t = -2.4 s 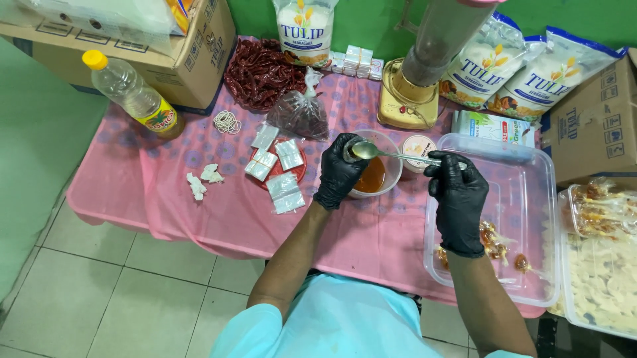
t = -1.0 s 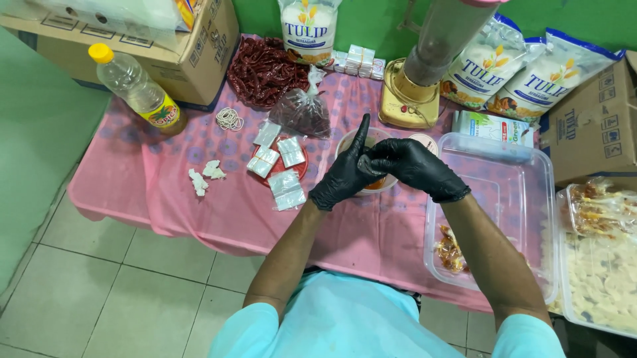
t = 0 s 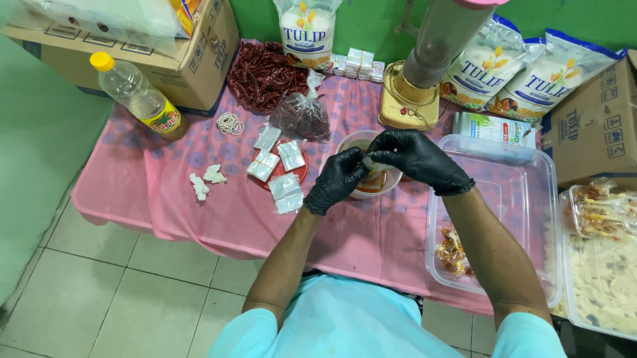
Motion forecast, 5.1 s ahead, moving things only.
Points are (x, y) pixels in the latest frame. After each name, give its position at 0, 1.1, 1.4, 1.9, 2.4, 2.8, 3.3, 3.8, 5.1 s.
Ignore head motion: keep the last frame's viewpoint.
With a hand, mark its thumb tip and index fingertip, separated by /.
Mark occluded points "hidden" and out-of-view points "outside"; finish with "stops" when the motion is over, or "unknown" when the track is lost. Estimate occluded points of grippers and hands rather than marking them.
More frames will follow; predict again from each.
small clear plastic sauce pouch: (371, 169) (371, 162) (374, 167) (377, 169) (368, 157) (365, 156) (368, 160) (364, 157) (369, 153)
left hand: (373, 163)/(372, 162) (371, 153)/(370, 141) (374, 158)/(374, 145) (379, 164)/(377, 154) (376, 152)/(375, 148) (376, 152)/(370, 153) stops
right hand: (365, 157)/(363, 150) (376, 149)/(372, 140) (383, 139)/(382, 136) (368, 159)/(367, 144) (383, 140)/(384, 126) (382, 139)/(384, 133) (385, 143)/(385, 142) (392, 127)/(390, 121) (395, 133)/(394, 131)

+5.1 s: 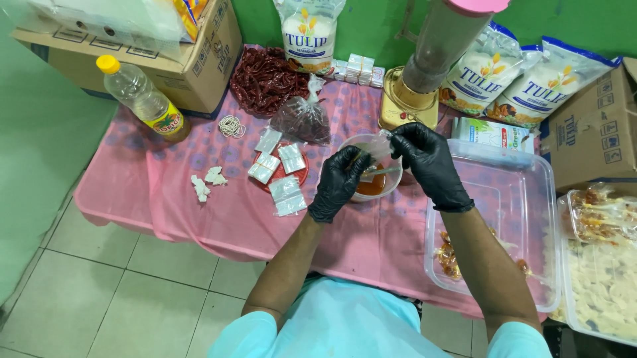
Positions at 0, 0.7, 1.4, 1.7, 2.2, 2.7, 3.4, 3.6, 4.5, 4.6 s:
small clear plastic sauce pouch: (368, 156) (362, 169) (364, 165) (366, 169) (367, 165) (363, 161) (368, 164) stops
left hand: (373, 156)/(368, 157) (374, 153)/(369, 146) (371, 161)/(368, 148) (365, 153)/(367, 150) (370, 156)/(368, 151) (377, 160)/(368, 151) (371, 152)/(364, 142) (374, 150)/(372, 147) (377, 161)/(374, 158) (375, 160)/(370, 155)
right hand: (393, 136)/(392, 135) (367, 161)/(370, 158) (374, 160)/(377, 158) (370, 160)/(373, 156) (373, 156)/(375, 155) (376, 163)/(378, 159) (380, 160)/(382, 158) (377, 162)/(379, 159) (386, 171)/(391, 162) (394, 158)/(400, 152)

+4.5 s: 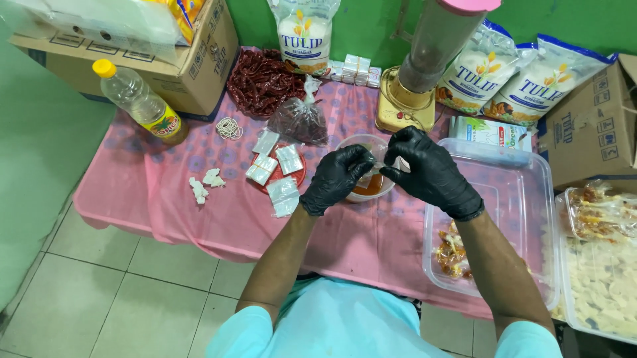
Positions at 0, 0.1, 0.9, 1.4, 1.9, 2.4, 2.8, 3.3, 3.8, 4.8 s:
small clear plastic sauce pouch: (370, 168) (367, 166) (369, 171) (374, 163) (372, 167) (383, 158) (379, 151) (378, 161) (385, 158) (377, 161)
left hand: (373, 161)/(370, 158) (371, 160)/(366, 155) (377, 164)/(372, 160) (386, 149)/(394, 145) (386, 175)/(377, 160) (376, 174)/(382, 173) (380, 155)/(378, 150) (384, 173)/(373, 182) (384, 165)/(383, 164) (381, 169)/(380, 146)
right hand: (382, 171)/(386, 161) (389, 158)/(395, 151) (372, 158)/(384, 118) (372, 141)/(370, 134) (373, 132)/(376, 131) (375, 165)/(374, 160) (389, 127)/(389, 120) (392, 155)/(385, 155) (391, 155)/(393, 152) (390, 152)/(393, 164)

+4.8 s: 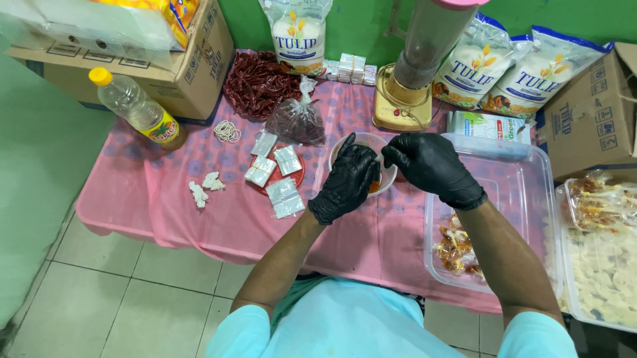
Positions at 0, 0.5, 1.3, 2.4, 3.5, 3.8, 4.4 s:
small clear plastic sauce pouch: (374, 159) (370, 160) (373, 159) (370, 183) (389, 151) (370, 145) (362, 148)
left hand: (379, 167)/(377, 144) (359, 165)/(363, 183) (371, 168)/(369, 166) (373, 174)/(365, 184) (381, 143)/(377, 135) (365, 136)/(358, 137) (359, 140)/(354, 138)
right hand: (387, 150)/(390, 161) (386, 152)/(371, 150) (382, 146)/(379, 143) (384, 194)/(370, 187) (365, 151)/(367, 141) (359, 150)/(359, 151) (360, 156)/(360, 151)

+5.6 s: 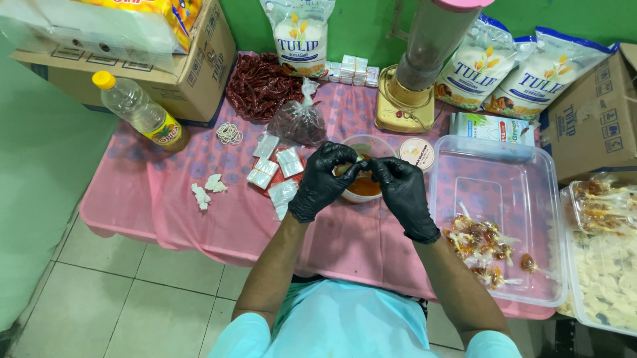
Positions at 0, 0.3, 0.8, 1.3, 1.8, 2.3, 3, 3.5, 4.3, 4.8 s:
small clear plastic sauce pouch: (362, 170) (367, 183) (369, 186) (369, 187) (369, 185) (367, 183) (365, 190) (360, 182) (373, 188) (370, 185)
left hand: (361, 164)/(358, 160) (365, 173)/(362, 166) (371, 176)/(367, 168) (369, 176)/(356, 172) (363, 160)/(343, 170) (368, 165)/(348, 169) (370, 178)/(349, 176) (360, 172)/(342, 184) (379, 174)/(376, 168) (366, 169)/(370, 167)
right hand: (370, 162)/(370, 165) (366, 168)/(363, 161) (370, 174)/(370, 172) (370, 174)/(370, 172) (357, 182)/(358, 183) (363, 166)/(367, 155) (366, 177)/(368, 171) (367, 178)/(367, 177) (381, 172)/(383, 173) (377, 168)/(373, 163)

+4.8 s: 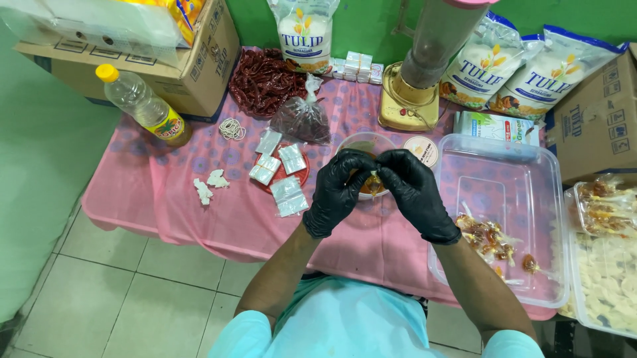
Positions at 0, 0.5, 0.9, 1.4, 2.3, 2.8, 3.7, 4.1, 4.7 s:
small clear plastic sauce pouch: (373, 183) (370, 166) (375, 166) (376, 167) (372, 167) (372, 162) (375, 167) stops
left hand: (369, 166)/(373, 165) (386, 168)/(382, 149) (377, 150)/(380, 141) (383, 153)/(374, 147) stops
right hand: (380, 166)/(376, 161) (384, 148)/(385, 146) (380, 148)/(384, 146) (381, 146)/(381, 144) (382, 148)/(383, 146) (386, 144)/(384, 144) (381, 143)/(380, 144) (381, 143)/(382, 146) (386, 140)/(383, 140)

